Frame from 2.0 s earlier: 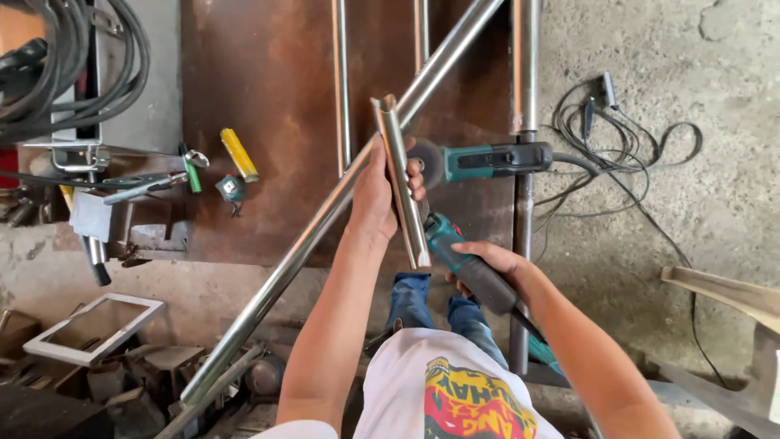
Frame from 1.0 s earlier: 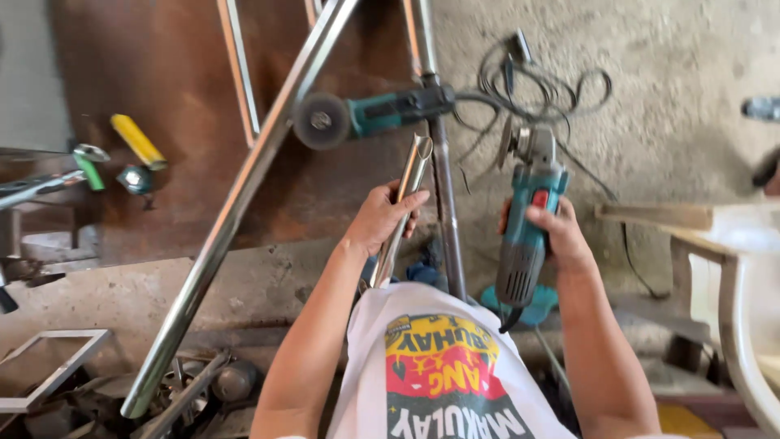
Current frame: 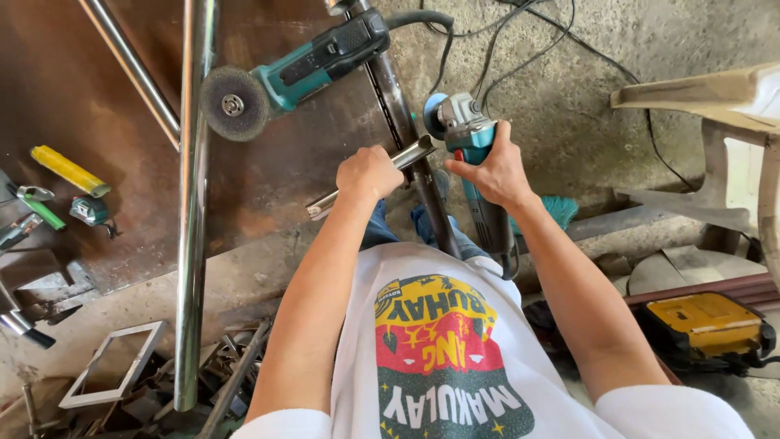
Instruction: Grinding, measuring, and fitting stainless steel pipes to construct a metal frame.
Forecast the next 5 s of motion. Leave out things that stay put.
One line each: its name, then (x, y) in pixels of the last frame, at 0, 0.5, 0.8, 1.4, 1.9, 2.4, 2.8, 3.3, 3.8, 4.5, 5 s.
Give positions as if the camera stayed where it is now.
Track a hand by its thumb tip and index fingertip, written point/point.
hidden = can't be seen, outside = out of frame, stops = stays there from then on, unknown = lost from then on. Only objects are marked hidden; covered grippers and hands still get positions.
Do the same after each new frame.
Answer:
short notched stainless steel pipe: (370, 178) (368, 176) (377, 170) (377, 159) (233, 146) (103, 55) outside outside outside (44, 26) (83, 52)
teal angle grinder with small disc and red switch: (479, 177) (484, 171) (494, 169) (515, 177) (452, 184) (394, 186) (376, 186) (370, 198) (360, 204) (366, 197) (366, 197)
left hand: (390, 177)/(380, 170) (391, 175)/(382, 172) (392, 158)/(395, 159) (388, 146)/(392, 149) (247, 113)/(243, 119) outside/(115, 21) outside outside outside outside outside
right hand: (441, 163)/(488, 134) (448, 159)/(494, 132) (459, 154)/(504, 131) (488, 169)/(516, 139) (428, 181)/(434, 166) (366, 209)/(384, 167) (359, 208)/(358, 155) (346, 214)/(352, 159) (343, 231)/(360, 168) (103, 97)/(128, 82) (111, 126)/(135, 110)

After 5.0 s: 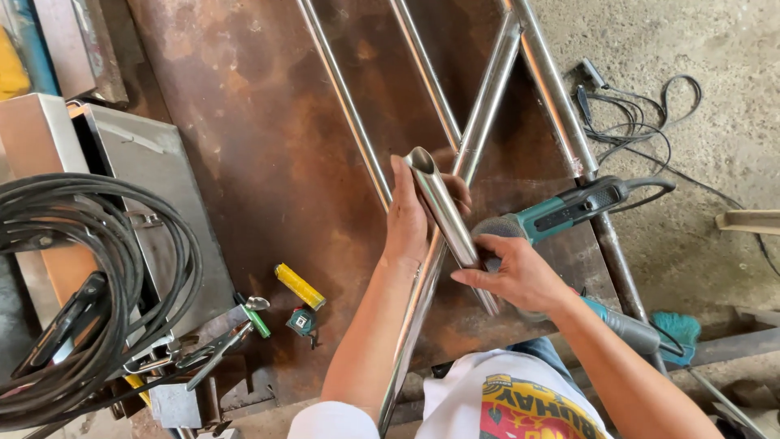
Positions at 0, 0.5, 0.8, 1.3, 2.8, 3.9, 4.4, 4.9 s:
short notched stainless steel pipe: (453, 229) (478, 181) (411, 117) (415, 145) (413, 175) (421, 183) (417, 185) (422, 193)
left hand: (394, 160)/(462, 191) (472, 206)/(469, 175) (420, 140)/(400, 127) (420, 158)/(405, 142) (417, 196)/(402, 178) (392, 222)/(391, 226) (389, 219)/(390, 224) (381, 210)/(368, 216)
right hand: (458, 280)/(466, 264) (532, 194)/(505, 237) (586, 239)/(567, 242) (592, 246)/(578, 247) (424, 159)/(420, 154) (411, 233)/(414, 200) (424, 254)/(401, 206) (434, 262)/(403, 209)

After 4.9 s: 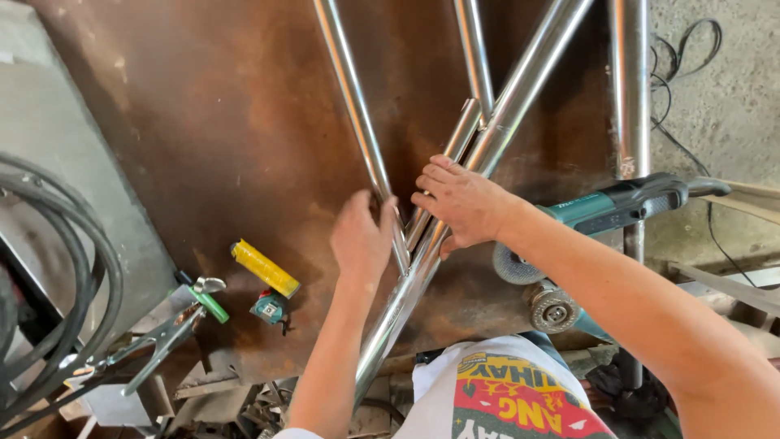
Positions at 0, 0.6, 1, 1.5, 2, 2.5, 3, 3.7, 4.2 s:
left hand: (394, 198)/(372, 197) (472, 103)/(466, 95) (469, 100)/(462, 95) (475, 99)/(468, 97) (462, 117)/(469, 100) (448, 119)/(469, 94) (476, 106)/(470, 95) (474, 109)/(462, 101) (466, 105)/(458, 100)
right hand: (448, 261)/(416, 193) (452, 252)/(421, 196) (453, 253)/(422, 193) (456, 258)/(429, 195) (455, 264)/(426, 201) (454, 262)/(427, 205) (453, 256)/(421, 196) (444, 206)/(444, 194) (459, 203)/(447, 193)

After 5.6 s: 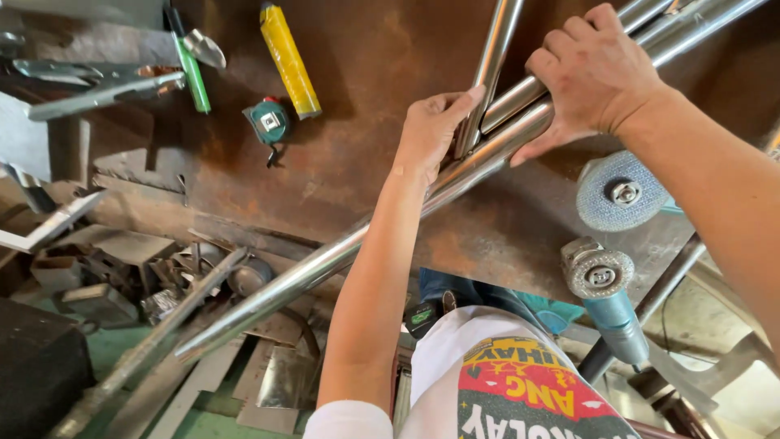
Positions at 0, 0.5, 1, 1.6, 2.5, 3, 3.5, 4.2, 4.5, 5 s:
short notched stainless steel pipe: (575, 61) (603, 31) (607, 42) (779, 391) (668, 381) (576, 295) (581, 285) (570, 281) stops
teal angle grinder with small disc and red switch: (612, 311) (612, 311) (612, 311) (612, 311) (620, 335) outside outside (674, 386) (675, 386) (683, 390)
left hand: (475, 93)/(477, 104) (487, 123)/(478, 93) (443, 113)/(445, 106) (713, 369)/(752, 237) (641, 401)/(653, 380) (578, 297)/(583, 292) (582, 291)/(581, 284) (576, 284)/(569, 277) stops
right hand: (515, 160)/(552, 64) (533, 152)/(569, 49) (523, 137)/(560, 60) (687, 416)/(698, 382) (619, 304)/(587, 295) outside (722, 411)/(719, 390) (649, 360)/(688, 346) (641, 360)/(688, 348) (646, 365)/(694, 354)

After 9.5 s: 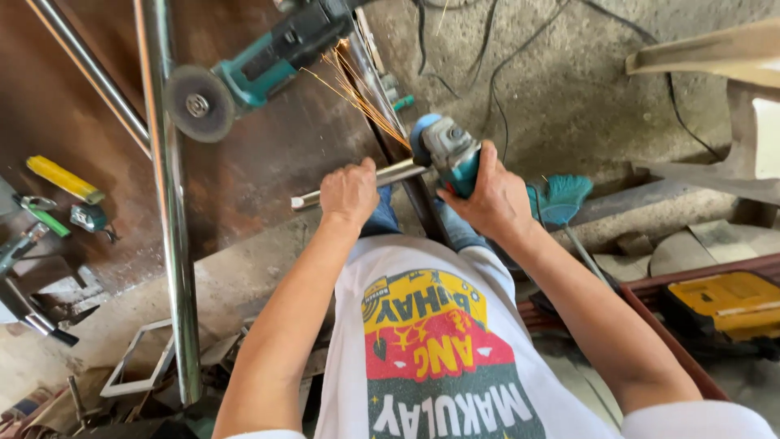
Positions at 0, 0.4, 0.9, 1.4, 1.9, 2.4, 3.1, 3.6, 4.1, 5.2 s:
short notched stainless steel pipe: (360, 183) (360, 184) (362, 186) (360, 186) (360, 187) (282, 176) (13, 32) (136, 4) (128, 12) (141, 4)
teal angle grinder with small disc and red switch: (469, 185) (474, 188) (487, 188) (477, 186) (474, 184) (468, 182) (356, 144) (354, 148) (365, 156) (365, 169)
left hand: (364, 178)/(363, 175) (363, 177)/(362, 174) (363, 180)/(363, 177) (361, 180)/(361, 178) (360, 179)/(360, 176) (283, 168)/(273, 177) (43, 36)/(28, 27) (141, 28)/(141, 18) (138, 15)/(124, 16) outside
right hand: (445, 199)/(483, 149) (448, 199)/(488, 150) (458, 193)/(497, 154) (447, 190)/(488, 154) (447, 188)/(486, 152) (449, 176)/(451, 158) (335, 178)/(341, 134) (340, 168)/(333, 125) (343, 184)/(348, 139) (343, 193)/(349, 145)

